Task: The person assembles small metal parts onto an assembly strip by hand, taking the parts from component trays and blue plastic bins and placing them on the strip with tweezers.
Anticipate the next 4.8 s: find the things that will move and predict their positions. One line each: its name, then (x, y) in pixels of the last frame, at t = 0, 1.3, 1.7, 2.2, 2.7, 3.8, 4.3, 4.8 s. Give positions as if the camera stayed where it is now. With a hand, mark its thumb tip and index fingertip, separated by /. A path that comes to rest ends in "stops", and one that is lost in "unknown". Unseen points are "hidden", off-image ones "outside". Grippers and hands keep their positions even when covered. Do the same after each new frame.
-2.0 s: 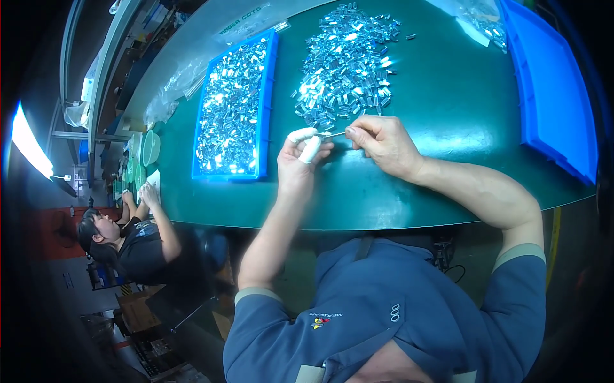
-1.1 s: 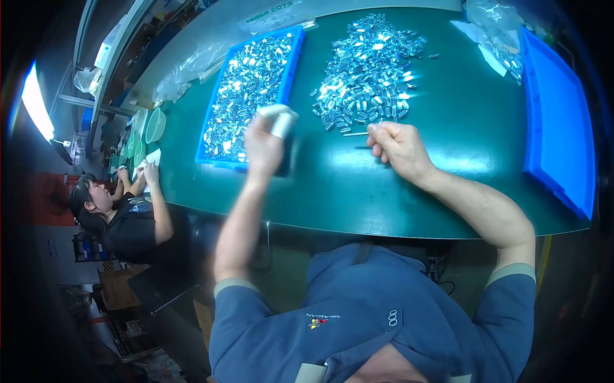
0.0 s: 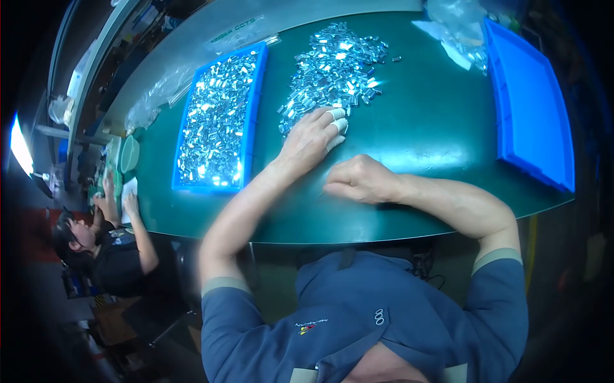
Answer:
thin metal rod: (321, 193) (352, 154) (353, 156) (354, 163) (351, 167) (341, 157) (333, 166) (339, 170)
small shiny metal sleeve: hidden (331, 155) (340, 159) (339, 163) (344, 171) hidden hidden hidden
left hand: (341, 139)/(346, 122) (326, 155)/(325, 148) (333, 164)/(334, 155) (337, 170)/(336, 160) (343, 170)/(345, 169) (289, 160)/(284, 148) (311, 173)/(309, 165) (327, 178)/(325, 170)
right hand: (328, 192)/(332, 188) (365, 152)/(361, 155) (364, 150)/(361, 154) (362, 157)/(366, 176) (353, 169)/(355, 170) (355, 154)/(356, 160) (348, 165)/(350, 168) (350, 166)/(358, 180)

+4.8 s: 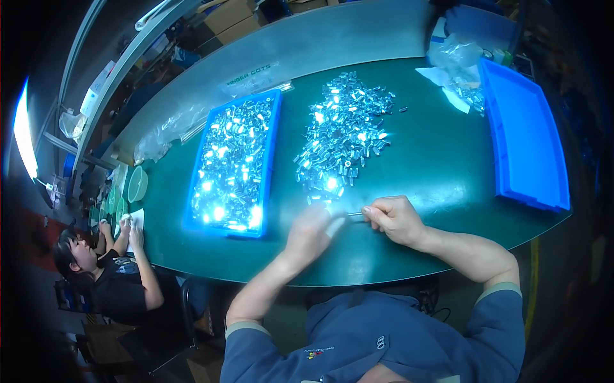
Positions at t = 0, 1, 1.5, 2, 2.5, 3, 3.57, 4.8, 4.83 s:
small shiny metal sleeve: hidden hidden hidden (320, 215) (343, 219) hidden hidden hidden hidden
left hand: (343, 221)/(341, 214) (304, 205)/(308, 190) (306, 210)/(305, 203) (316, 221)/(317, 204) (341, 225)/(347, 207) (275, 185)/(274, 168) (306, 206)/(306, 193) (338, 219)/(336, 209) (338, 220)/(337, 209)
right hand: (364, 210)/(371, 222) (367, 202)/(369, 215) (361, 213)/(363, 219) (360, 213)/(361, 216) (361, 209)/(366, 222) (366, 196)/(370, 215) (363, 203)/(367, 220) (359, 208)/(365, 224) (360, 207)/(366, 224)

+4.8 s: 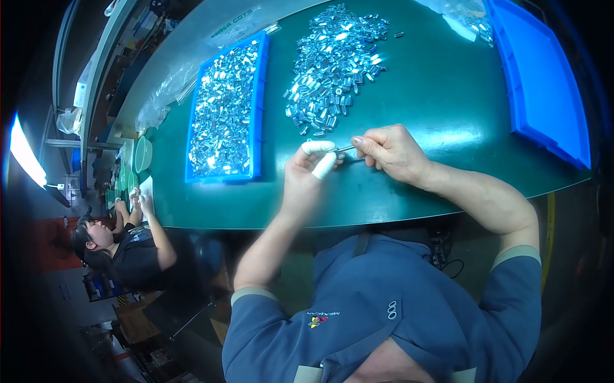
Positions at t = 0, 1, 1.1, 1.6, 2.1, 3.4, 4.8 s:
small shiny metal sleeve: (319, 133) (319, 133) (319, 133) (328, 147) (332, 152) hidden hidden
small shiny metal sleeve: hidden hidden hidden hidden hidden (321, 141) (345, 159)
left hand: (333, 156)/(332, 145) (273, 138)/(268, 122) (305, 148)/(303, 133) (328, 152)/(327, 142) (325, 155)/(324, 145) (316, 141)/(317, 132) (348, 165)/(342, 155)
right hand: (354, 140)/(364, 159) (358, 134)/(366, 155) (358, 135)/(366, 155) (357, 138)/(362, 154) (355, 137)/(363, 160) (354, 137)/(360, 154) (350, 151)/(365, 173)

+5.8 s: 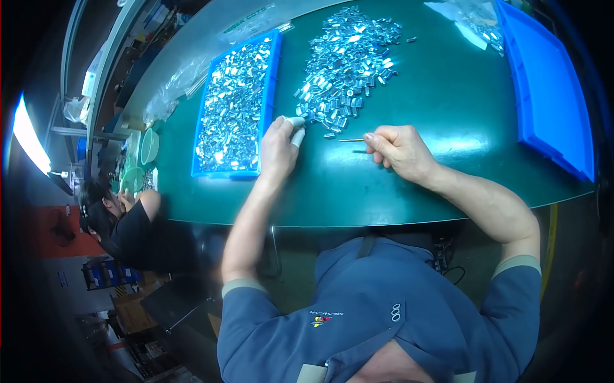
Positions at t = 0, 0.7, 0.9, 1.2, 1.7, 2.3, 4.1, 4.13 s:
small shiny metal sleeve: (300, 124) (348, 146) (355, 147) hidden hidden hidden hidden hidden
left hand: (305, 133)/(302, 122) (347, 154)/(353, 133) (350, 155)/(358, 134) (271, 116)/(267, 99) (296, 121)/(294, 110) (306, 132)/(304, 122) (219, 104)/(214, 101) (218, 103)/(213, 100)
right hand: (366, 135)/(372, 153) (364, 137)/(372, 158) (361, 142)/(373, 166) (371, 126)/(376, 150) (368, 133)/(375, 156) (364, 137)/(371, 156) (365, 136)/(369, 151) (366, 136)/(370, 151)

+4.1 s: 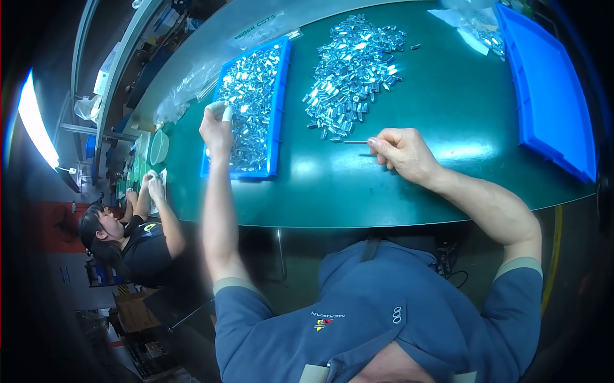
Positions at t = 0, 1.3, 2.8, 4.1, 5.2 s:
left hand: (230, 106)/(225, 102) (357, 158)/(354, 150) (319, 134)/(315, 126) (346, 144)/(343, 137) (327, 140)/(325, 130)

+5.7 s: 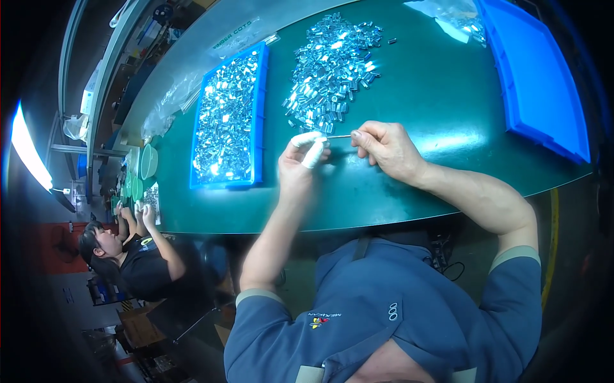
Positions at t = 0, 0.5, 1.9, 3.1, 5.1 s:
thin metal rod: (341, 136) (349, 146) (354, 149) (349, 154) (338, 150)
small shiny metal sleeve: (322, 139) (339, 150) hidden hidden hidden
left hand: (320, 144)/(318, 134) (336, 155)/(337, 148) (279, 150)/(274, 139) (327, 163)/(326, 150) (314, 151)/(312, 145)
right hand: (354, 134)/(355, 148) (356, 138)/(362, 158) (368, 144)/(370, 150) (362, 147)/(362, 152) (354, 153)/(359, 157)

